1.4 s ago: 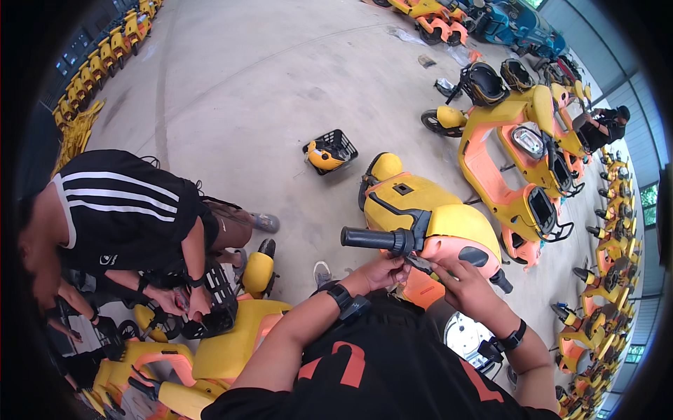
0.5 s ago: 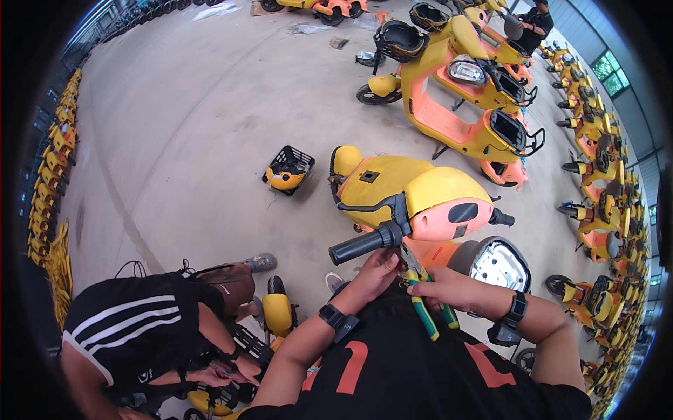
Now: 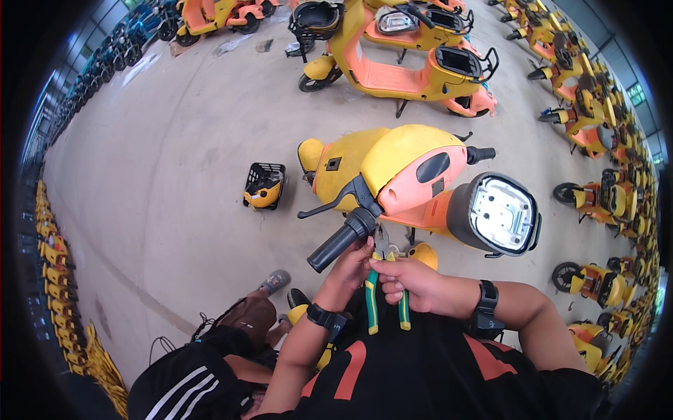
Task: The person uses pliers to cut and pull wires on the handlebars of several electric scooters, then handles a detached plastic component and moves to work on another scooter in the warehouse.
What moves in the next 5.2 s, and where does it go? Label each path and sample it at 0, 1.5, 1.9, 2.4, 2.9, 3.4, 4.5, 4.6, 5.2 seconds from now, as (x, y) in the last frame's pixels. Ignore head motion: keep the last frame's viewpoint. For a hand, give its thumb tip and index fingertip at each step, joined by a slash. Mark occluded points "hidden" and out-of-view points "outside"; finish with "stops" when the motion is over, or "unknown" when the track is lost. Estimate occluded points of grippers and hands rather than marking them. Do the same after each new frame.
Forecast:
green and yellow pliers: (385, 268) (377, 262) (365, 260) (375, 258) (372, 256) (369, 261) (374, 254) stops
left hand: (373, 239)/(376, 229) (364, 239)/(375, 233) (354, 239)/(372, 244) (366, 240)/(383, 238) (365, 238)/(379, 234) (341, 262)/(357, 267) (351, 263)/(360, 269) stops
right hand: (375, 260)/(380, 267) (384, 243)/(384, 250) (380, 240)/(383, 247) (381, 238)/(381, 245) (375, 236)/(373, 246) (378, 236)/(370, 256) (380, 233)/(379, 222) (380, 233)/(379, 222) (382, 237)/(381, 233)

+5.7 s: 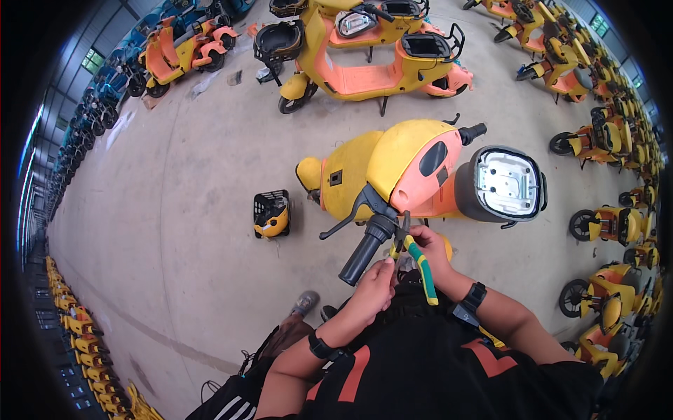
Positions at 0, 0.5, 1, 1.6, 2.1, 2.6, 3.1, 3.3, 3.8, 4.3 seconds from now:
green and yellow pliers: (406, 250) (400, 250) (395, 256) (403, 261) (408, 255) (398, 258) (388, 262) (387, 259) (392, 260) (431, 264)
coiled wire cord: (416, 243) (416, 243) (416, 243) (416, 243) (416, 243) (416, 243) (416, 243) (416, 243) (416, 243) (401, 243)
left hand: (392, 262)/(400, 266) (409, 252)/(397, 268) (418, 293)/(392, 263) (416, 287)/(391, 265) (420, 289)/(398, 266) (414, 290)/(382, 262) (391, 302)/(371, 287) (392, 295)/(387, 289) (397, 299)/(391, 286) (387, 248)/(389, 254)
right hand: (405, 239)/(403, 233) (418, 248)/(398, 230) (396, 261)/(395, 231) (415, 241)/(400, 250) (392, 259)/(378, 268) (385, 255)/(375, 267) (371, 267)/(364, 279) (364, 283)/(361, 286) (372, 285)/(368, 284) (445, 278)/(419, 279)

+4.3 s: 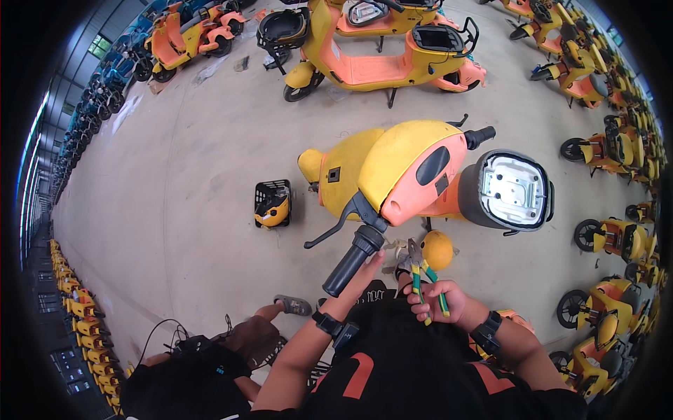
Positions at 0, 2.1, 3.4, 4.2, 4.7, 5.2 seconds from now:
green and yellow pliers: (423, 275) (477, 311) (461, 268) (411, 297) (394, 307) (351, 279)
yellow helmet with tether: (436, 250) (436, 250) (436, 250) (332, 233) (279, 217) (233, 144)
coiled wire cord: (393, 250) (362, 298) hidden (244, 207) (214, 134) (98, 104)
left hand: (380, 252)/(382, 257) (338, 297)/(352, 307) (278, 317)/(271, 323) (240, 203)/(238, 193) (215, 119)/(223, 123) (63, 120)/(70, 101)
right hand: (435, 291)/(409, 289) (467, 316)/(468, 320) (455, 280)/(458, 282) (401, 298)/(405, 300) (379, 317)/(381, 316) (344, 289)/(346, 294)

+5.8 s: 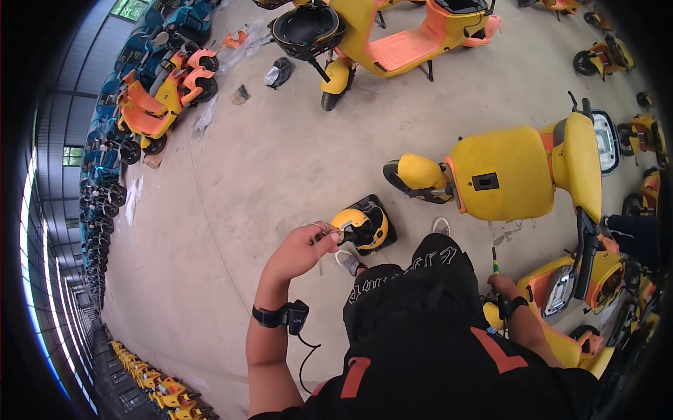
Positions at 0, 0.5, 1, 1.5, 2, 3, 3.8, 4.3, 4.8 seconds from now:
green and yellow pliers: (495, 269) (417, 262) (385, 234) (378, 232) (351, 216) (267, 102) (221, 98) (230, 72) (308, 164)
yellow helmet with tether: (360, 226) (361, 220) (361, 220) (355, 216) (329, 211) (270, 129) (212, 115) (239, 63) (276, 81)
yellow helmet with black patches: hidden hidden hidden hidden (340, 234) hidden (236, 93) (257, 55) hidden
coiled wire cord: (334, 233) (327, 213) (353, 269) (376, 282) (382, 298) hidden hidden (247, 85) hidden
left hand: (333, 235)/(335, 236) (322, 233)/(318, 218) (353, 263)/(352, 269) (374, 284)/(371, 284) (375, 308)/(375, 309) (230, 339)/(234, 336) (231, 96)/(232, 100) (249, 77)/(247, 77) (275, 82)/(272, 82)
right hand: (490, 281)/(492, 283) (407, 270)/(409, 270) (377, 239)/(379, 240) (374, 229)/(372, 232) (350, 221)/(346, 219) (264, 104)/(262, 104) (217, 111)/(219, 110) (223, 84)/(231, 78) (290, 172)/(297, 171)

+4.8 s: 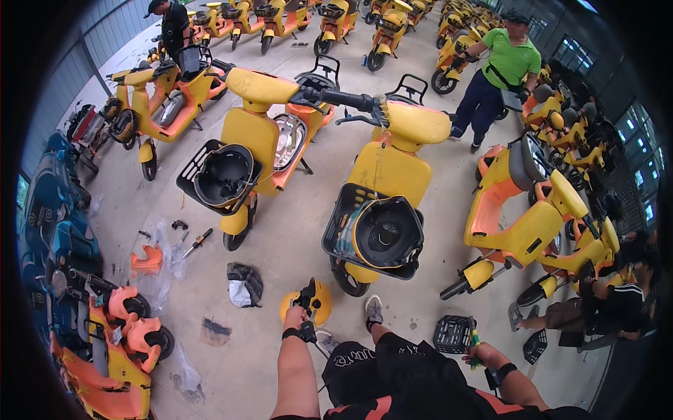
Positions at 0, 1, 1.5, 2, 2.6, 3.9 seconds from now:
green and yellow pliers: (474, 341) (475, 303) (473, 307) (482, 308) (488, 267) (475, 119)
yellow helmet with tether: (305, 304) (306, 316) (333, 323) (373, 303) (381, 231) (401, 207)
coiled wire cord: hidden hidden (321, 306) (371, 185) (354, 180) hidden
left hand: (306, 306)/(306, 309) (301, 334)/(300, 335) (316, 287)/(321, 289) (368, 172)/(365, 178) (361, 177)/(353, 183) (443, 157)/(434, 155)
right hand: (469, 357)/(467, 353) (475, 317)/(473, 315) (471, 319)/(470, 321) (477, 319)/(476, 322) (487, 276)/(485, 277) (490, 127)/(470, 123)

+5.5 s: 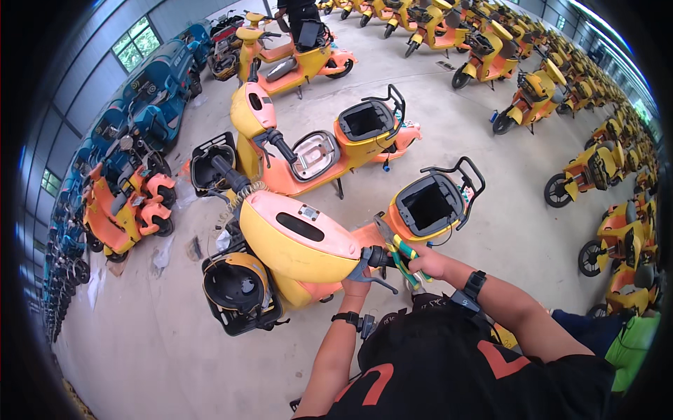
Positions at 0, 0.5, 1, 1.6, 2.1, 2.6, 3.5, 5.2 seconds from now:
green and yellow pliers: (400, 250) (394, 246) (392, 246) (409, 245) (417, 272) (398, 274) (396, 276) (392, 287)
left hand: (365, 260)/(363, 252) (364, 288)/(353, 282) (371, 300)/(362, 293) (368, 285)/(356, 277) (373, 279)/(367, 269) (374, 278)/(371, 279) (378, 276)/(376, 266) (388, 293)/(392, 305)
right hand: (410, 270)/(390, 255) (413, 258)/(386, 257) (415, 253)/(393, 256) (437, 250)/(418, 252) (443, 279)/(409, 269) (413, 292)/(396, 264) (414, 292)/(390, 274) (416, 303)/(419, 299)

